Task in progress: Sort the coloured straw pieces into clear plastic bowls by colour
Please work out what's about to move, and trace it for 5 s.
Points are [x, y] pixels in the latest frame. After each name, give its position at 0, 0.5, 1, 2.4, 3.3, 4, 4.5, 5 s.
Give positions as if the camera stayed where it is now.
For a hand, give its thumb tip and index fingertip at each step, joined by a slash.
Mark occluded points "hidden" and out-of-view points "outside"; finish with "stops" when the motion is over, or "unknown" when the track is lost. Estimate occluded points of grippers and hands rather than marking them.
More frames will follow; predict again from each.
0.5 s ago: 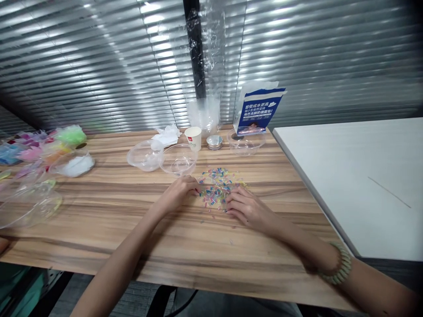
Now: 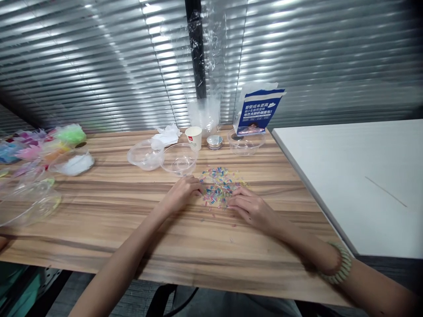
clear plastic bowl: [179, 159] [179, 159] [179, 159] [179, 159] [180, 161] [189, 162] [194, 162] [225, 178]
left hand: [200, 192]/[204, 195] [204, 192]/[206, 197] [208, 195]/[210, 201] [176, 157]/[177, 159] [183, 167]/[185, 170] [188, 172]/[190, 174] [191, 173]/[193, 177] [211, 197]/[217, 198]
right hand: [232, 207]/[229, 211] [231, 209]/[228, 212] [230, 211]/[229, 217] [221, 200]/[218, 200] [218, 206]/[215, 208] [223, 194]/[220, 197] [221, 194]/[219, 197] [240, 185]/[233, 184]

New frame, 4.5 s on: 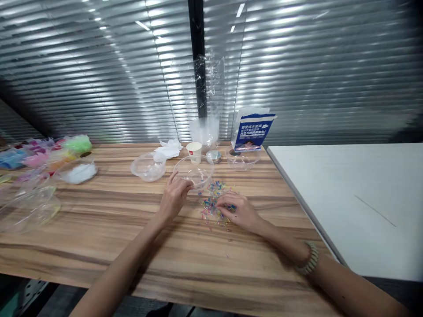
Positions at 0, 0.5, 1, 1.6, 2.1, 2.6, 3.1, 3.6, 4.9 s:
clear plastic bowl: [194, 173] [223, 189] [223, 193] [224, 182] [241, 172] [237, 171] [234, 173] [228, 177] [214, 183]
left hand: [190, 184]/[193, 188] [209, 208]/[214, 209] [215, 217]/[220, 217] [202, 197]/[202, 189] [206, 197]/[211, 201] [204, 197]/[207, 203] [210, 199]/[209, 202] [207, 187]/[202, 191] [206, 187]/[203, 180]
right hand: [219, 205]/[216, 208] [236, 197]/[230, 196] [234, 197]/[226, 197] [240, 190]/[237, 196] [246, 189]/[242, 188] [243, 194]/[238, 193] [241, 196]/[237, 194] [236, 197]/[232, 195] [228, 210]/[221, 207]

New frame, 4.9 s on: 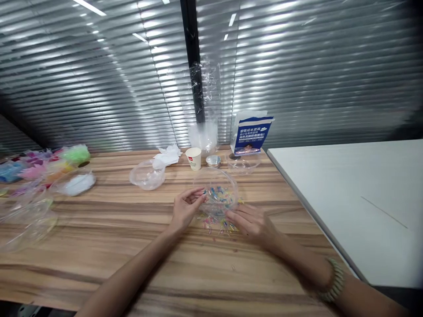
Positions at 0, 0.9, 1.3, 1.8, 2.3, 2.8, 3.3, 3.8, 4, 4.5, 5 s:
clear plastic bowl: [215, 193] [213, 201] [240, 178] [234, 178] [234, 176] [240, 178] [241, 174] [237, 170] [236, 170] stops
left hand: [208, 197]/[204, 190] [204, 206]/[207, 199] [199, 198]/[201, 201] [198, 199]/[202, 202] [201, 191]/[206, 193] [201, 194]/[206, 195] [203, 195]/[208, 195] [203, 195]/[209, 197] [203, 195]/[208, 198] [208, 182]/[205, 183] [216, 191]/[213, 190]
right hand: [232, 221]/[224, 219] [231, 227]/[225, 225] [241, 204]/[239, 202] [238, 202]/[236, 199] [238, 198]/[236, 197] [243, 202]/[241, 200] [244, 199]/[242, 197] [241, 197]/[239, 196] stops

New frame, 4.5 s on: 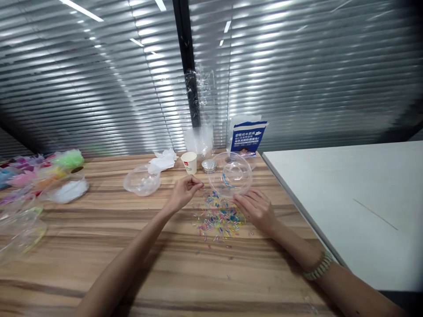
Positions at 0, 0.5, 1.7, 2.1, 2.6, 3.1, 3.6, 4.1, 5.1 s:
clear plastic bowl: [229, 175] [230, 176] [213, 198] [221, 191] [240, 179] [238, 179] [234, 184] [231, 188] [237, 186]
left hand: [203, 187]/[201, 188] [212, 197]/[208, 195] [210, 200]/[212, 201] [209, 194]/[213, 189] [211, 194]/[214, 196] [205, 192]/[210, 193] [206, 183]/[211, 186] [222, 192]/[221, 194] [206, 196]/[212, 198]
right hand: [235, 202]/[233, 201] [235, 202]/[232, 201] [229, 227]/[222, 226] [232, 219]/[227, 218] [241, 202]/[240, 201] [238, 205]/[237, 203] [237, 212]/[235, 210] [235, 213]/[232, 212] [239, 211]/[237, 208]

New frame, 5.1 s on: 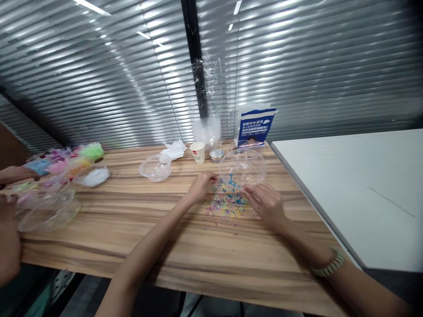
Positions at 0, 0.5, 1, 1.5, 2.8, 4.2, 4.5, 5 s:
left hand: [213, 181]/[218, 183] [210, 173]/[214, 174] [207, 166]/[213, 165] [208, 165]/[210, 162] [218, 180]/[227, 181] [222, 164]/[223, 165] [231, 170]/[236, 170] [217, 176]/[222, 178]
right hand: [243, 192]/[242, 189] [243, 195]/[241, 191] [241, 197]/[240, 195] [240, 199]/[238, 197] [249, 188]/[246, 186] [243, 193]/[241, 190] [241, 196]/[239, 193] [248, 188]/[247, 186]

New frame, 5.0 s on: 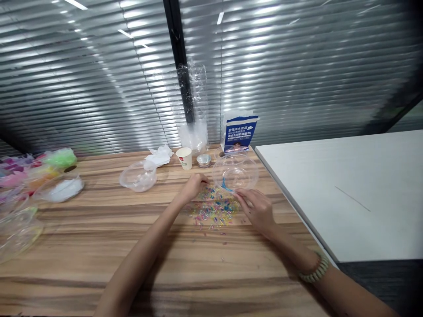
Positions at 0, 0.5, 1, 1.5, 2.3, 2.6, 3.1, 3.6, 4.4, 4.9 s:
clear plastic bowl: [235, 173] [232, 172] [231, 171] [233, 171] [232, 172] [232, 173] [231, 174] [227, 175] stops
left hand: [205, 184]/[210, 185] [205, 185]/[210, 187] [206, 188]/[211, 190] [205, 187]/[209, 189] [205, 189]/[209, 192] [205, 188]/[210, 190] [205, 172]/[207, 173] [213, 176]/[218, 175] [216, 181]/[221, 183] [221, 181]/[222, 181]

